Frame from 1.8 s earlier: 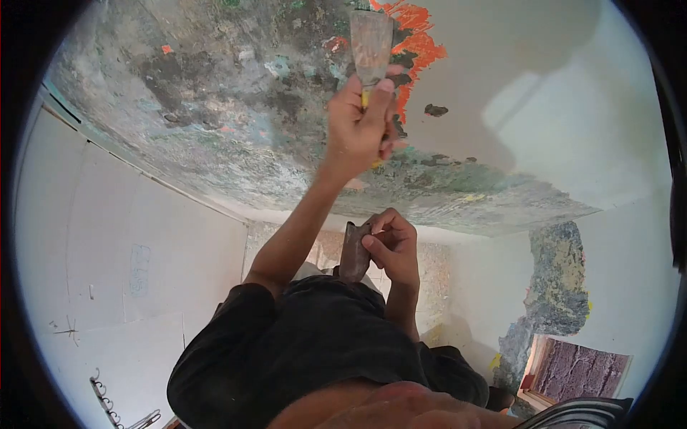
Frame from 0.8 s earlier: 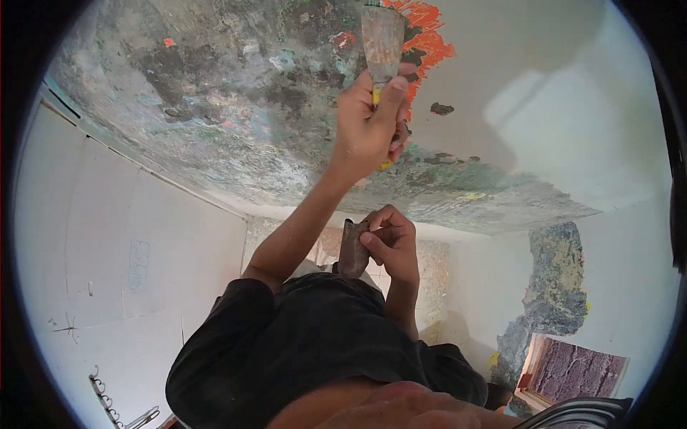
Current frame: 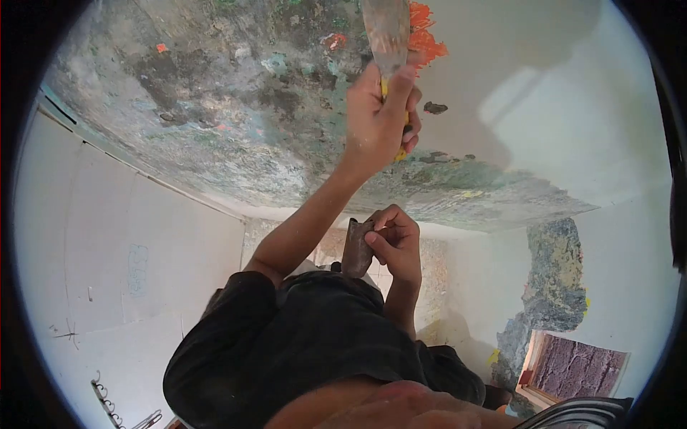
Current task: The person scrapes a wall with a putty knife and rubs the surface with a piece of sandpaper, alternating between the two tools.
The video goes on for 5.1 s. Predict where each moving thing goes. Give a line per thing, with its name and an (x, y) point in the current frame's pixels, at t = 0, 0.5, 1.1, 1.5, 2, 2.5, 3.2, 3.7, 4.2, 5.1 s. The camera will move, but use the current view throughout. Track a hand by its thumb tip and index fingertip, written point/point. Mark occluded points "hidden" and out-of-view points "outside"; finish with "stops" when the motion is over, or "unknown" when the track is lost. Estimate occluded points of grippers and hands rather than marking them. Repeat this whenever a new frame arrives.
yellow-handled putty knife: (391, 69) (378, 122) (335, 148) (376, 142) (388, 124) (403, 91) (408, 73) (403, 74) (399, 73) (393, 73)
folded brown sandpaper: (357, 248) (386, 240) (349, 215) (329, 194) (325, 210) (292, 196) (294, 187) (293, 185) (297, 189) (286, 186)
left hand: (406, 73)/(419, 70) (378, 122)/(396, 123) (329, 158)/(347, 134) (336, 205)/(312, 170) (330, 226)/(323, 213) (304, 212)/(292, 206) (302, 202)/(300, 184) (284, 190)/(273, 168) (284, 187)/(276, 161) (287, 199)/(285, 172)
right hand: (367, 235)/(380, 229) (392, 212)/(398, 211) (327, 186)/(333, 159) (346, 151)/(353, 138) (367, 134)/(363, 115) (385, 97)/(382, 71) (388, 72)/(381, 50) (384, 71)/(375, 50) (379, 71)/(370, 50) (372, 70)/(365, 50)

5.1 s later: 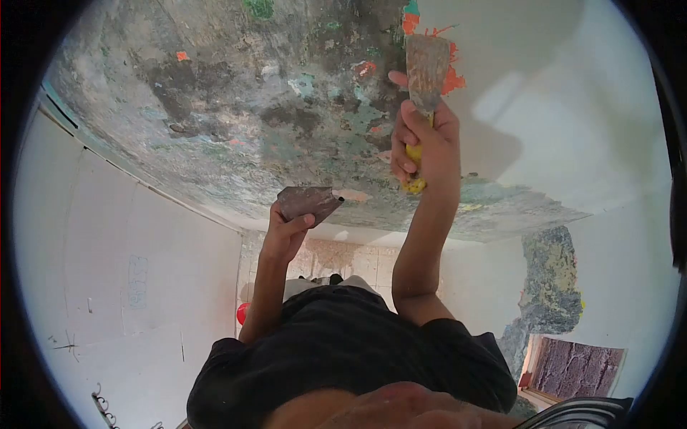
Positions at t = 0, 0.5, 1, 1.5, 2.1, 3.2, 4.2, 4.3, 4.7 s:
yellow-handled putty knife: (424, 107) (426, 106) (420, 107) (423, 108) (414, 112) (413, 104) (413, 100) (409, 104) (410, 88)
left hand: (311, 217)/(307, 190) (313, 210)/(314, 192) (313, 213)/(313, 193) (305, 209)/(305, 190) (306, 214)/(305, 194) (303, 216)/(302, 197) (292, 211)/(292, 194) stops
right hand: (408, 104)/(398, 82) (406, 100)/(398, 79) (395, 100)/(388, 86) (399, 100)/(388, 88) (394, 99)/(389, 91) (389, 90)/(387, 90) (391, 84)/(390, 89) (390, 87)/(389, 92) (388, 70)/(386, 82)

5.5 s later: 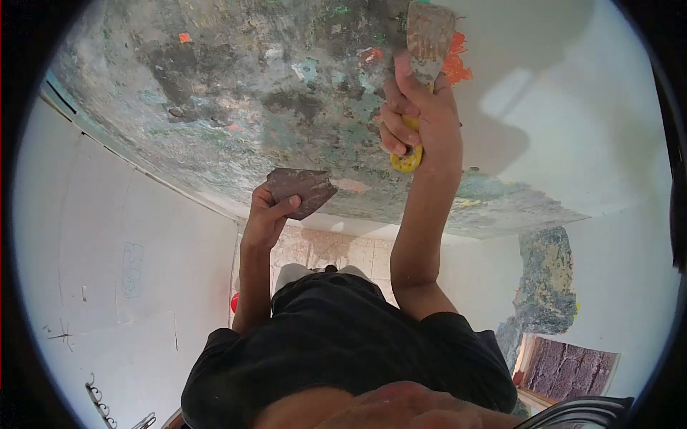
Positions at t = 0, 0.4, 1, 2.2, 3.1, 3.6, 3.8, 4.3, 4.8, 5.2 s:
yellow-handled putty knife: (424, 80) (422, 89) (425, 63) (435, 30) (424, 32) (416, 28) (413, 21) (395, 18) (403, 26) (405, 25)
folded brown sandpaper: (301, 191) (300, 195) (299, 192) (290, 189) (295, 193) (297, 200) (293, 202) (279, 196) (253, 188) (245, 183)
left hand: (295, 199)/(295, 179) (296, 201)/(296, 180) (294, 201)/(293, 181) (286, 194)/(285, 175) (291, 200)/(290, 179) (294, 209)/(293, 188) (289, 209)/(289, 187) (276, 204)/(276, 184) (250, 194)/(252, 176) (241, 191)/(242, 172)
right hand: (403, 65)/(402, 77) (400, 71)/(405, 87) (405, 44)/(406, 68) (408, 15)/(406, 19) (394, 8)/(400, 20) (387, 8)/(394, 27) (385, 8)/(390, 27) (369, 4)/(371, 11) (385, 10)/(380, 15) (387, 10)/(380, 12)

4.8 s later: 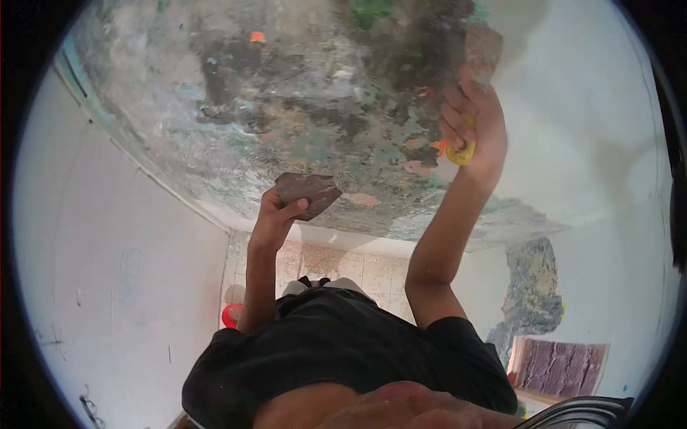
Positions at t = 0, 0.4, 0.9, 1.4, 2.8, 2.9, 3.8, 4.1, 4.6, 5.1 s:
yellow-handled putty knife: (477, 88) (476, 86) (477, 92) (479, 97) (480, 56) (482, 62) (457, 24) (454, 14) outside outside
folded brown sandpaper: (307, 194) (299, 190) (304, 179) (303, 185) (314, 191) (314, 192) (300, 195) (298, 197) (289, 201) (278, 202)
left hand: (305, 200)/(305, 183) (295, 196)/(295, 179) (302, 185)/(301, 167) (303, 191)/(301, 171) (313, 200)/(311, 181) (314, 198)/(313, 179) (299, 201)/(298, 182) (296, 203)/(295, 185) (288, 207)/(287, 189) (277, 207)/(276, 187)
right hand: (467, 74)/(461, 75) (465, 72)/(460, 72) (467, 77)/(462, 79) (468, 79)/(463, 79) (464, 41)/(466, 54) (464, 42)/(465, 56) (443, 7)/(448, 30) outside/(440, 11) outside outside

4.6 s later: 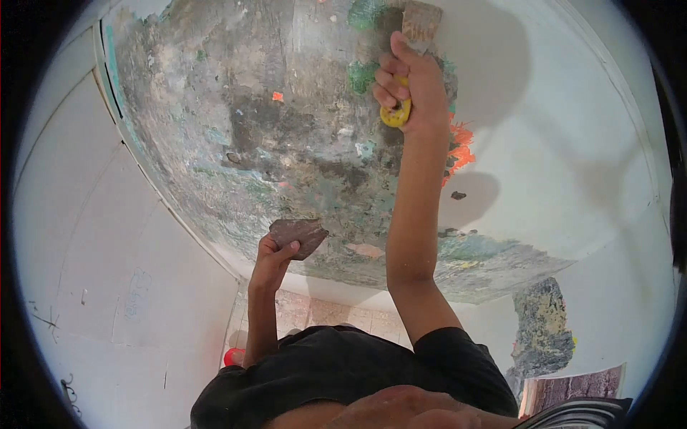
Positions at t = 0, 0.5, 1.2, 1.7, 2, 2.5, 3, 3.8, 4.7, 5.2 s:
yellow-handled putty knife: (413, 58) (408, 58) (399, 37) (375, 238) (402, 237) (435, 226) (440, 217) (458, 190) (461, 185) (460, 178)
folded brown sandpaper: (297, 237) (288, 236) (289, 236) (282, 55) (321, 92) (365, 139) (391, 170) (301, 241) (306, 234) (301, 234)
left hand: (296, 241)/(297, 227) (287, 240)/(287, 224) (286, 239)/(288, 224) (299, 63)/(293, 48) (390, 22)/outside (378, 53)/(399, 16) (379, 183)/(403, 162) (301, 250)/(304, 246) (304, 244)/(306, 239) (300, 243)/(301, 239)
right hand: (399, 42)/(399, 57) (388, 34)/(389, 51) (376, 33)/(380, 53) (369, 237)/(366, 228) (397, 239)/(395, 223) (432, 229)/(438, 208) (438, 219)/(446, 198) (463, 191)/(457, 173) (465, 189)/(454, 192) (467, 180)/(453, 183)

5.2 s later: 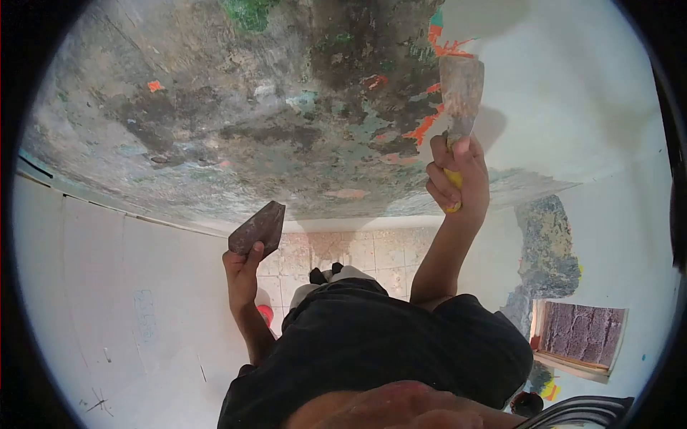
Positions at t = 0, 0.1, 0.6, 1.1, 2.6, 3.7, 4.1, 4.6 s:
left hand: (259, 244)/(260, 234) (257, 244)/(258, 235) (254, 245)/(256, 233) (254, 244)/(254, 232) (258, 242)/(259, 231) (267, 236)/(269, 223) stops

